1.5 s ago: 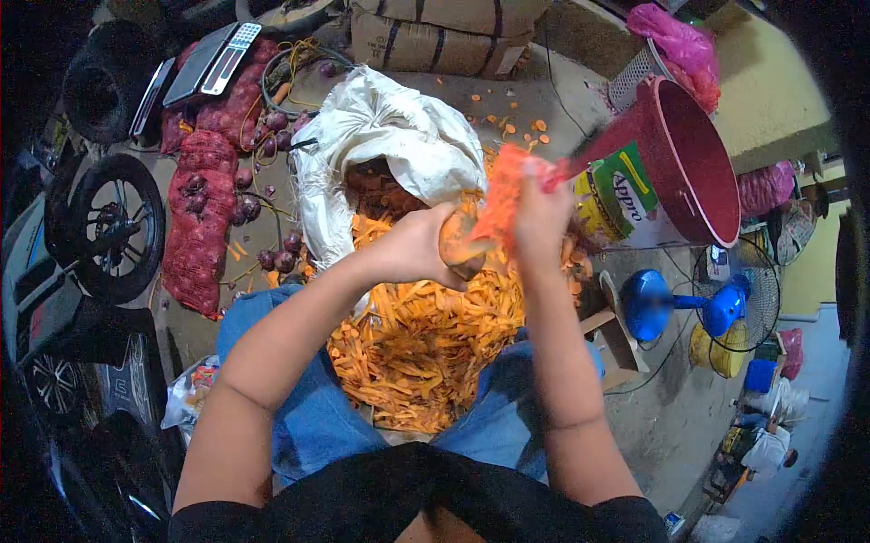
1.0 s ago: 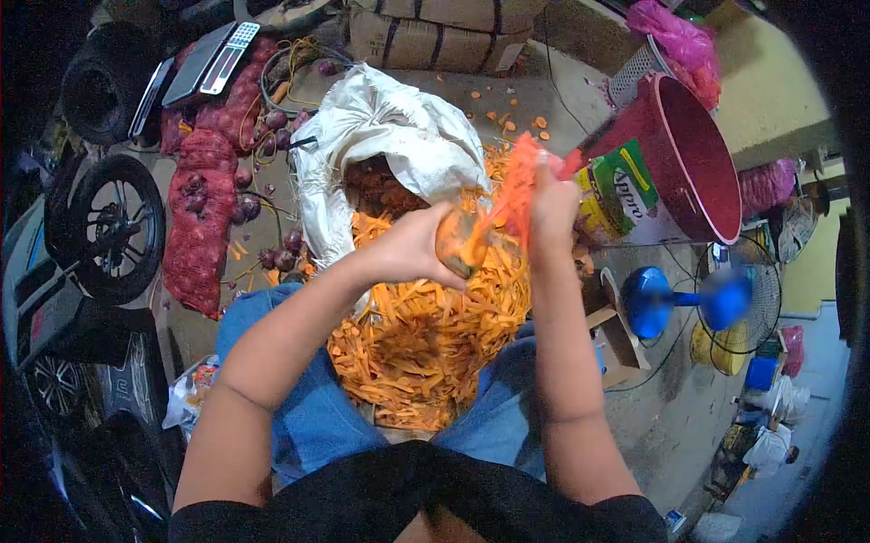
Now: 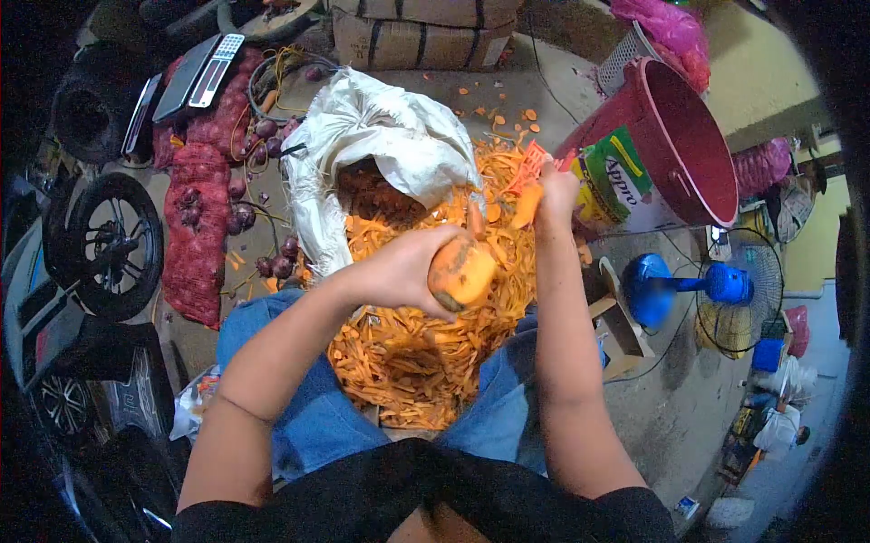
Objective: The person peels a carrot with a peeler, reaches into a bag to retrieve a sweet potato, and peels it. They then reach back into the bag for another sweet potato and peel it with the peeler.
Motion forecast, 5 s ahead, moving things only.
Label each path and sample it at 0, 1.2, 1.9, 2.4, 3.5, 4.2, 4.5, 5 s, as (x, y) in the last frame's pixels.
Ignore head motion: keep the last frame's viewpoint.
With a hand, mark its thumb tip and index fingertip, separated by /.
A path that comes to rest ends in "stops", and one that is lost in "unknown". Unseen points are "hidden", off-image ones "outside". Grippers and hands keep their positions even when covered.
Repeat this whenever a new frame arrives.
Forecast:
thick carrot chunk: (462, 273) (452, 228) (446, 227) (452, 233) (443, 225) (437, 247) (446, 277) (418, 200)
orange plastic peeler: (526, 176) (485, 183) (495, 180) (515, 175) (493, 172) (455, 206) (508, 180) (470, 194)
red-handled knife: (567, 162) (556, 149) (564, 148) (570, 156) (556, 144) (494, 163) (556, 149) (514, 157)
left hand: (453, 323)/(467, 257) (452, 268)/(459, 206) (440, 276)/(449, 205) (445, 280)/(456, 209) (441, 266)/(445, 206) (433, 288)/(431, 223) (429, 319)/(445, 253) (413, 223)/(419, 163)
right hand: (544, 156)/(538, 174) (522, 142)/(505, 158) (525, 148)/(512, 157) (540, 145)/(527, 160) (521, 141)/(510, 158) (468, 161)/(468, 173) (527, 154)/(520, 168) (480, 159)/(465, 164)

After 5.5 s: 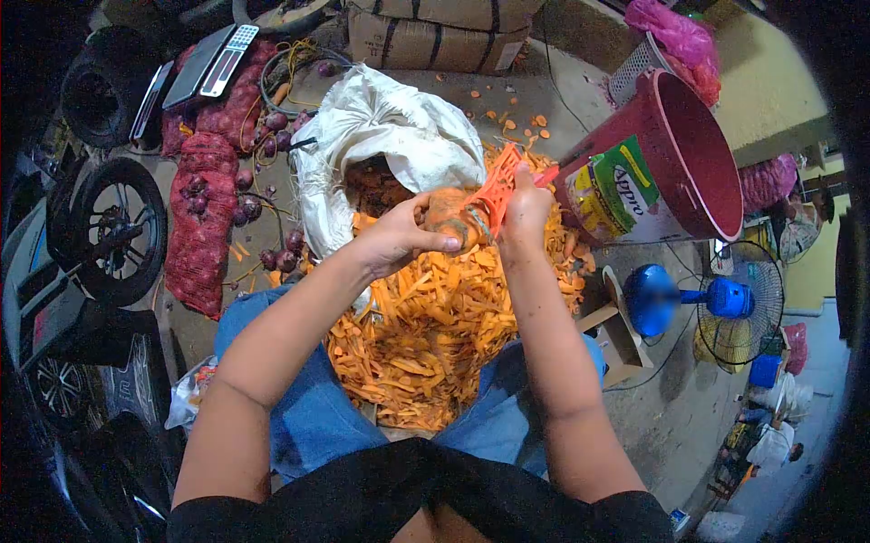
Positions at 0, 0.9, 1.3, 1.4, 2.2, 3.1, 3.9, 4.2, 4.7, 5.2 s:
thick carrot chunk: (455, 220) (456, 230) (459, 238) (455, 232) (464, 230) (476, 269) (458, 239) (471, 272) (466, 271) (458, 245)
orange plastic peeler: (495, 191) (483, 195) (524, 177) (514, 175) (530, 171) (546, 179) (488, 195) (532, 178) (510, 182) (525, 182)
red-handled knife: (548, 175) (546, 153) (573, 161) (573, 155) (586, 160) (593, 169) (548, 163) (577, 165) (554, 166) (574, 161)
left hand: (458, 246)/(460, 201) (459, 271)/(457, 210) (460, 277)/(463, 222) (457, 269)/(460, 214) (458, 264)/(471, 202) (470, 313)/(484, 237) (467, 280)/(452, 216) (470, 314)/(469, 246) (464, 305)/(468, 236) (455, 278)/(460, 230)
right hand: (527, 161)/(511, 167) (518, 150)/(507, 167) (546, 150)/(535, 171) (545, 139)/(530, 152) (561, 144)/(546, 150) (572, 155)/(561, 165) (520, 153)/(514, 170) (557, 153)/(550, 165) (534, 159)/(530, 174) (550, 150)/(538, 168)

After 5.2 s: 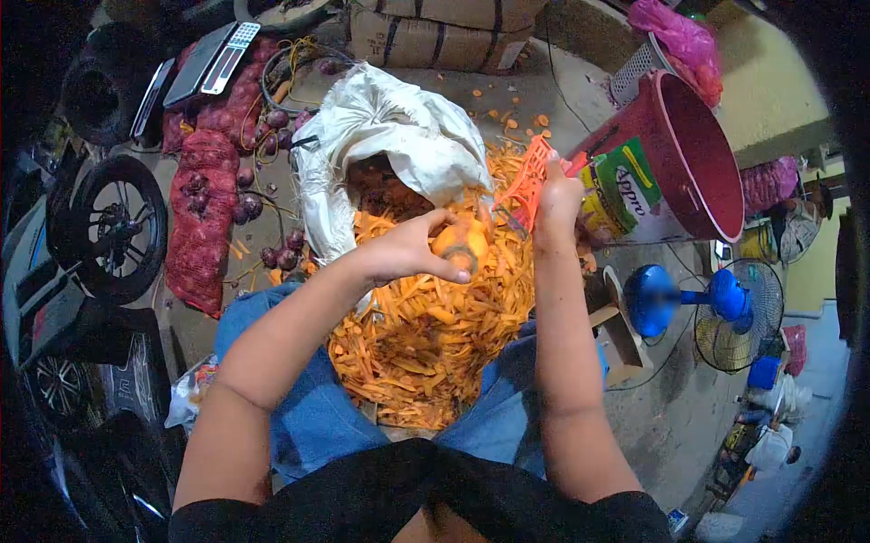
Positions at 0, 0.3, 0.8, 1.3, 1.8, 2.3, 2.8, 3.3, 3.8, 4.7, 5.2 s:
thick carrot chunk: (461, 244) (463, 232) (473, 257) (485, 282) (464, 240) (475, 263) (465, 242) (474, 261) (447, 189) (452, 199) (478, 234)
orange plastic peeler: (529, 182) (492, 197) (540, 185) (533, 185) (481, 201) (526, 184) (480, 203) (519, 189) (528, 179) (504, 227) (554, 182)
red-handled knife: (578, 162) (554, 158) (582, 175) (573, 167) (532, 166) (575, 156) (535, 158) (568, 159) (575, 173) (532, 179) (608, 168)
left hand: (458, 278)/(462, 230) (471, 266)/(462, 221) (466, 300)/(474, 232) (468, 317)/(486, 248) (469, 277)/(465, 213) (468, 300)/(477, 234) (468, 279)/(464, 218) (465, 303)/(474, 230) (431, 191)/(448, 169) (455, 234)/(445, 172) (477, 278)/(472, 203)
right hand: (553, 151)/(542, 169) (524, 154)/(513, 174) (560, 170)/(549, 185) (553, 162)/(549, 181) (515, 155)/(508, 170) (550, 156)/(544, 173) (508, 157)/(501, 169) (543, 159)/(534, 177) (559, 160)/(548, 171) (516, 185)/(515, 187) (584, 150)/(569, 164)

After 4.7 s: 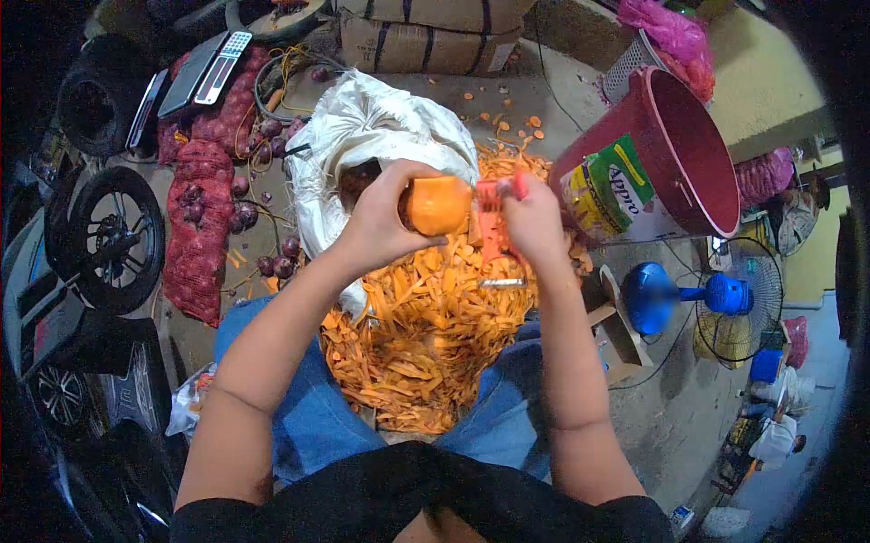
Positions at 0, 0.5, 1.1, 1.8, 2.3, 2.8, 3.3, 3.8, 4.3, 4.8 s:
thick carrot chunk: (438, 205) (465, 239) (465, 262) (474, 246) (453, 245) (465, 257) (460, 243) (474, 268) (445, 232) (426, 195)
orange plastic peeler: (492, 231) (541, 184) (509, 183) (508, 188) (521, 187) (500, 190) (502, 188) (528, 191) (522, 190) (466, 265)
red-handled knife: (519, 182) (595, 168) (567, 159) (564, 156) (573, 164) (549, 165) (566, 155) (570, 174) (571, 166) (459, 209)
left hand: (442, 240)/(430, 178) (465, 282)/(458, 208) (461, 304)/(463, 231) (469, 295)/(468, 221) (447, 292)/(454, 221) (465, 303)/(470, 236) (458, 288)/(456, 218) (463, 319)/(478, 237) (456, 267)/(449, 204) (447, 226)/(423, 162)
right hand: (502, 189)/(503, 190) (570, 151)/(556, 165) (547, 148)/(536, 165) (539, 155)/(526, 179) (547, 155)/(534, 174) (524, 158)/(521, 171) (532, 152)/(519, 171) (552, 168)/(548, 184) (553, 156)/(547, 164) (476, 235)/(480, 221)

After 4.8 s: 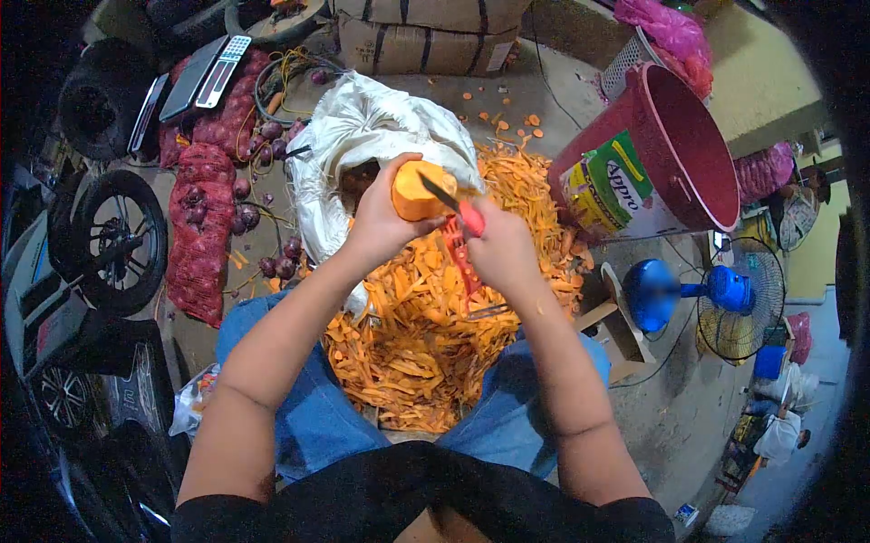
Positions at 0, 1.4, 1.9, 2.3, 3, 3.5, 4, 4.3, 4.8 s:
thick carrot chunk: (423, 191) (421, 198) (429, 204) (430, 208) (417, 198) (423, 196) (431, 199) (418, 194) (412, 199)
orange plastic peeler: (464, 261) (480, 255) (470, 272) (474, 277) (489, 243) (481, 239) (486, 236) (477, 240) (471, 254)
red-handled knife: (455, 205) (474, 200) (446, 225) (450, 234) (509, 193) (498, 179) (507, 176) (488, 192) (454, 217)
left hand: (443, 222)/(419, 159) (439, 234)/(425, 169) (443, 244)/(436, 182) (445, 246)/(436, 182) (394, 164)/(441, 190) (406, 181)/(432, 184) (410, 199)/(443, 185) (388, 157)/(429, 175) (397, 159)/(432, 179)
right hand: (473, 230)/(476, 217) (483, 222)/(487, 213) (469, 244)/(473, 229) (468, 245)/(478, 232) (494, 203)/(494, 202) (477, 201)/(479, 212) (486, 192)/(479, 203) (474, 199)/(470, 202) (472, 227)/(473, 212)

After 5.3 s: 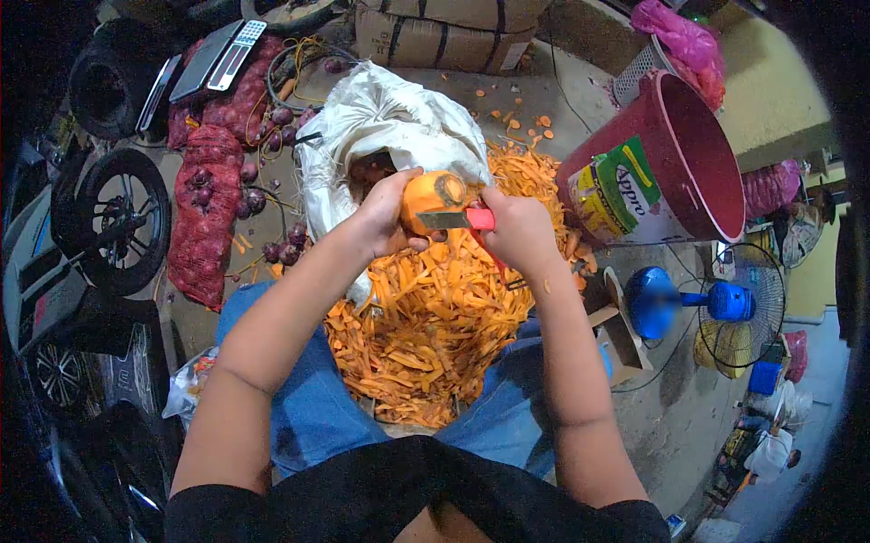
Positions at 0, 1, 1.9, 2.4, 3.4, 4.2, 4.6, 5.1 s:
thick carrot chunk: (434, 202) (439, 191) (462, 200) (436, 202) (705, 180) hidden hidden hidden
orange plastic peeler: (492, 255) (482, 248) (450, 268) (526, 191) (708, 262) (710, 273) (612, 257) (519, 229)
red-handled knife: (464, 219) (476, 203) (538, 182) (569, 172) (679, 268) (685, 279) (658, 244) (575, 190)
small tapered carrot: hidden hidden hidden (487, 221) (487, 221) (512, 228) (541, 269) (501, 277)
left hand: (422, 171)/(451, 193) (410, 161)/(434, 164) (459, 217)/(460, 168) (412, 174)/(447, 188) (578, 168)/(559, 159) (507, 240)/(503, 240) (533, 241)/(550, 258) (488, 230)/(517, 248)
right hand: (476, 225)/(489, 212) (477, 210)/(489, 197) (440, 214)/(429, 208) (545, 163)/(530, 166) (723, 259)/(715, 249) (730, 267)/(718, 262) (652, 224)/(639, 222) (549, 188)/(541, 207)

